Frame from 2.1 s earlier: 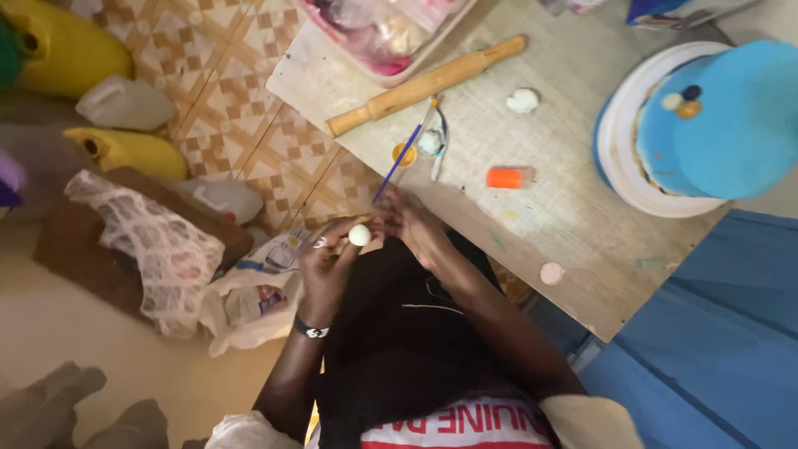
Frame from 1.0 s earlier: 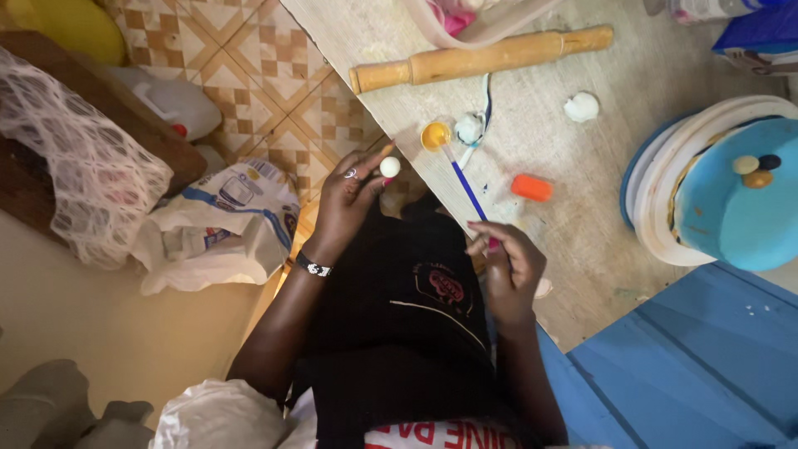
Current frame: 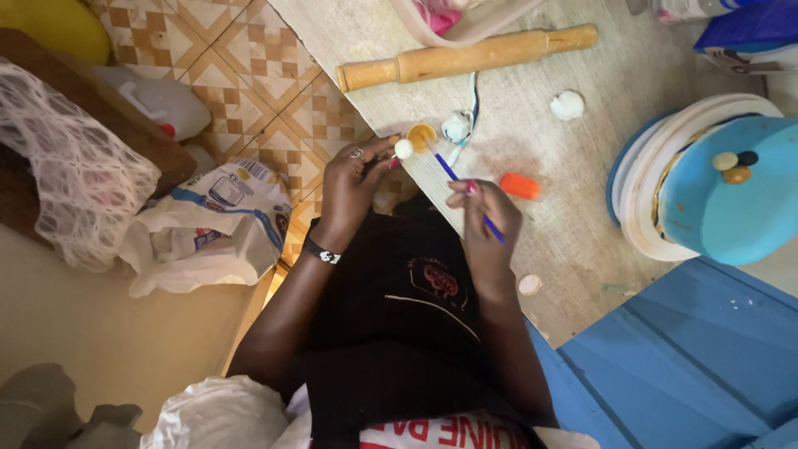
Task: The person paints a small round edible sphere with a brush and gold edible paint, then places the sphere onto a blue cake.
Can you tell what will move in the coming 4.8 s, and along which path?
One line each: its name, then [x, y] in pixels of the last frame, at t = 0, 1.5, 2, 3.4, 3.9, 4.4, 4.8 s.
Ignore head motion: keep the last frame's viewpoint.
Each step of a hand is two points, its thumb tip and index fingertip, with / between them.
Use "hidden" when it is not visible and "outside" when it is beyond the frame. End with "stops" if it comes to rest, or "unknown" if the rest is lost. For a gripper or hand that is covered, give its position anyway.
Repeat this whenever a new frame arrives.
small edible sphere on a toothpick: [403, 148] [415, 148] [424, 151] [422, 157] [458, 201] [462, 211] [464, 215]
blue-handled paintbrush: [461, 187] [477, 218] [491, 216] [513, 194] [512, 200] [522, 206] [528, 209]
left hand: [397, 163]/[397, 140] [407, 167]/[409, 136] [411, 169]/[412, 139] [418, 173]/[415, 145] [447, 209]/[446, 181] [450, 214]/[452, 188] [454, 217]/[456, 193]
right hand: [475, 185]/[452, 187] [505, 218]/[473, 223] [530, 224]/[496, 226] [545, 210]/[516, 201] [497, 223]/[485, 201] [506, 230]/[486, 215] [512, 235]/[491, 213]

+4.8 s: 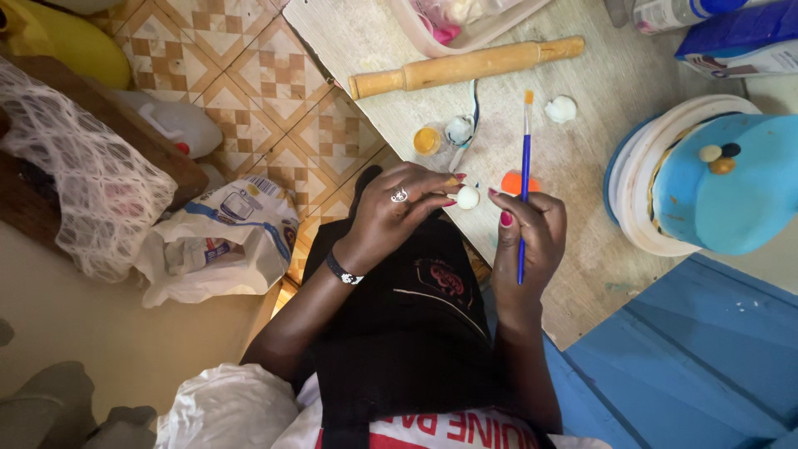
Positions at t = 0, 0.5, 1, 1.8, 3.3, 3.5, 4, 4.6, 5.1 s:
small edible sphere on a toothpick: [468, 197] [472, 191] [471, 189] [458, 157] [464, 149] [465, 149] [461, 156] [459, 161] [431, 155]
blue-handled paintbrush: [525, 187] [514, 188] [514, 188] [488, 253] [495, 249] [495, 248] [520, 253] [507, 256] [531, 208]
left hand: [458, 200]/[460, 176] [463, 196]/[463, 162] [458, 197]/[458, 158] [447, 173]/[430, 132] [455, 166]/[440, 124] [457, 169]/[443, 127] [453, 174]/[439, 127] [450, 177]/[439, 133] [426, 169]/[411, 128]
right hand: [512, 212]/[492, 193] [503, 214]/[489, 190] [502, 211]/[488, 188] [484, 286]/[477, 270] [495, 275]/[487, 263] [493, 275]/[485, 261] [525, 281]/[516, 268] [514, 288]/[507, 276] [535, 225]/[535, 220]

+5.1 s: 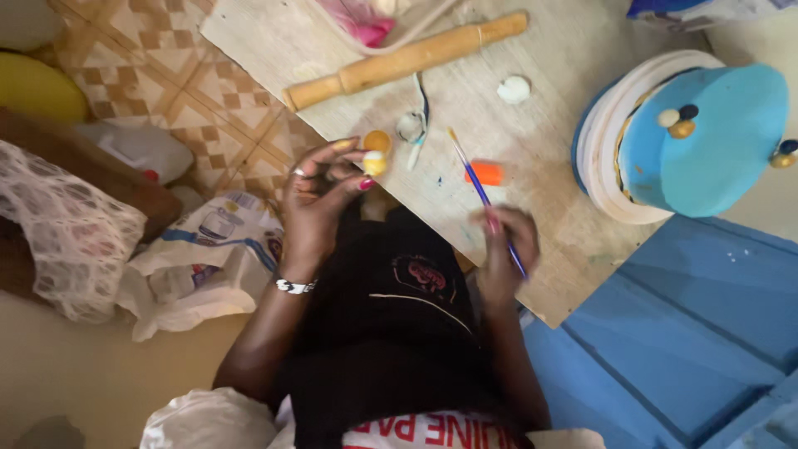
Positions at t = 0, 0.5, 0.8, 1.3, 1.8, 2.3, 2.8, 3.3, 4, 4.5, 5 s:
small edible sphere on a toothpick: [374, 163] [371, 170] [363, 165] [278, 140] [307, 155] [359, 166] [410, 178] [499, 178] [515, 173] [511, 153] [530, 152]
blue-handled paintbrush: [486, 203] [462, 158] [459, 150] [452, 196] [415, 174] [452, 195] [512, 185] [569, 186] [603, 196] [633, 209] [634, 219]
small cup of gold paint: [377, 143] [377, 143] [377, 143] [377, 143] [377, 143] [418, 163] [482, 138] [522, 138] stops
thin blue-and-white modelling tool: [424, 122] [424, 122] [424, 122] [424, 122] [424, 122] [427, 117] [438, 116] stops
left hand: [370, 180]/[349, 139] [367, 184]/[344, 146] [361, 177]/[339, 142] [282, 153]/[248, 127] [310, 165]/[280, 136] [360, 177]/[338, 143] [405, 189]/[394, 154] [490, 188]/[489, 152] [515, 184]/[506, 150] [508, 161]/[501, 130] [530, 161]/[525, 132]
right hand: [492, 220]/[492, 215] [462, 164]/[459, 154] [459, 159]/[456, 149] [460, 200]/[448, 199] [410, 169]/[403, 172] [450, 191]/[443, 199] [512, 176]/[502, 184] [574, 178]/[557, 179] [606, 195]/[594, 192] [657, 220]/[627, 210] [655, 229]/[623, 222]

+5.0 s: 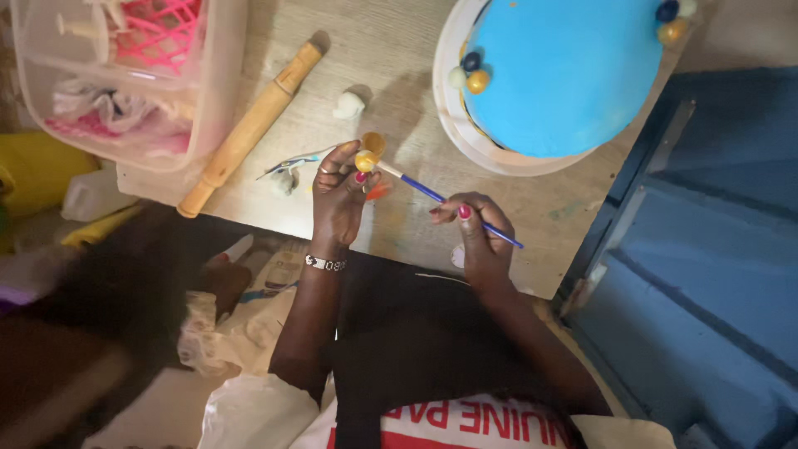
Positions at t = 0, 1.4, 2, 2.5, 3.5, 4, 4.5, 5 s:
small edible sphere on a toothpick: [365, 161] [370, 160] [474, 225] [555, 316] [605, 352] [635, 341] [605, 314] [591, 292]
blue-handled paintbrush: [446, 202] [475, 193] [658, 390] outside outside [786, 447] [759, 392] [725, 427]
left hand: [364, 171]/[355, 144] [371, 171]/[359, 139] [462, 227]/[445, 212] [538, 306]/[527, 299] [573, 327]/[579, 338] [615, 327]/[627, 303] [598, 317]/[607, 253] [593, 326]/[627, 253]
right hand: [467, 206]/[445, 205] [517, 192]/[493, 194] outside/[673, 391] outside outside outside outside outside

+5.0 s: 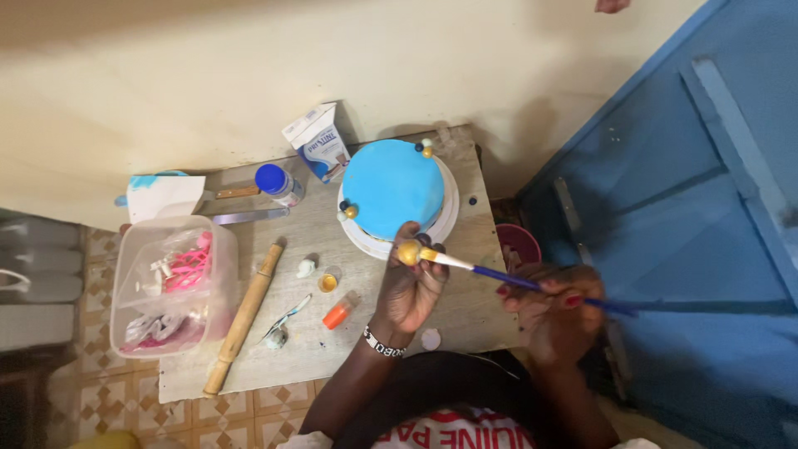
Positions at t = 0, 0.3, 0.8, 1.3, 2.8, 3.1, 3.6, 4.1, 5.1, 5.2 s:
small edible sphere on a toothpick: [409, 252] [408, 247] [412, 243] [423, 232] [430, 230] [426, 229] stops
blue-handled paintbrush: [524, 283] [525, 282] [525, 280] [533, 278] [545, 303] [553, 301] [530, 304] [541, 274] [547, 265] [536, 268]
left hand: [420, 268]/[415, 226] [418, 261]/[418, 223] [418, 262]/[421, 222] [423, 251]/[427, 220] [434, 249]/[413, 216] [426, 247]/[402, 215] [428, 246]/[394, 216] [424, 248]/[392, 217] [418, 248]/[407, 216] [419, 247]/[408, 215]
right hand: [576, 270]/[553, 289] [566, 288]/[541, 287] [559, 290]/[546, 287] [571, 284]/[546, 290] [572, 324]/[546, 318] [583, 319]/[552, 306] [549, 327]/[528, 313] [574, 274]/[557, 275] [580, 267]/[568, 271] [575, 271]/[567, 271]

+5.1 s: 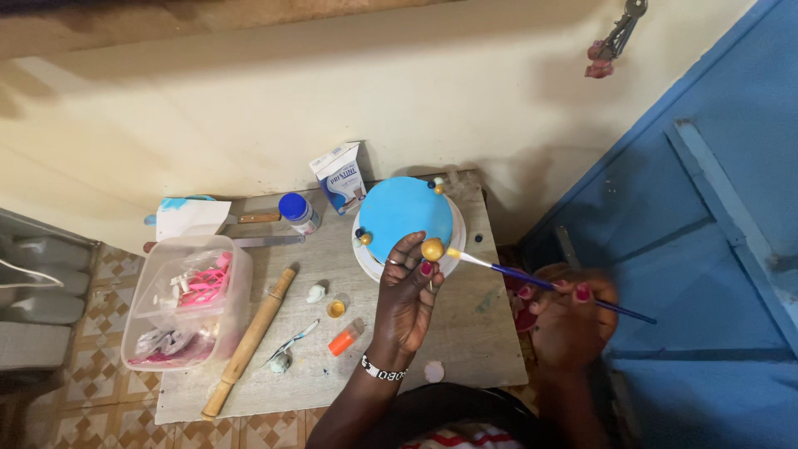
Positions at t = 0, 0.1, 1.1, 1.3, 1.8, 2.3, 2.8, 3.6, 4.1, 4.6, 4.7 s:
small edible sphere on a toothpick: [433, 249] [432, 249] [423, 261] [426, 264] [427, 266] [421, 288] [383, 336] [326, 320] [321, 315] [321, 307] [327, 308]
blue-handled paintbrush: [549, 286] [538, 287] [524, 322] [527, 328] [513, 353] [539, 311] [511, 318] [439, 367] [418, 380] [442, 362] [453, 333]
left hand: [430, 265]/[420, 237] [431, 264]/[421, 236] [416, 272]/[397, 260] [413, 273]/[403, 270] [406, 280]/[411, 276] [414, 293]/[388, 265] [399, 320]/[374, 274] [346, 319]/[360, 249] [348, 292]/[347, 243] [343, 299]/[345, 237] [348, 300]/[352, 239]
right hand: [578, 287]/[568, 292] [574, 290]/[567, 291] [576, 351]/[533, 330] [537, 347]/[519, 333] [508, 371]/[503, 353] [586, 317]/[550, 327] [546, 307]/[527, 317] [456, 387]/[429, 365] [432, 405]/[421, 387] [473, 373]/[425, 378] [485, 325]/[445, 346]

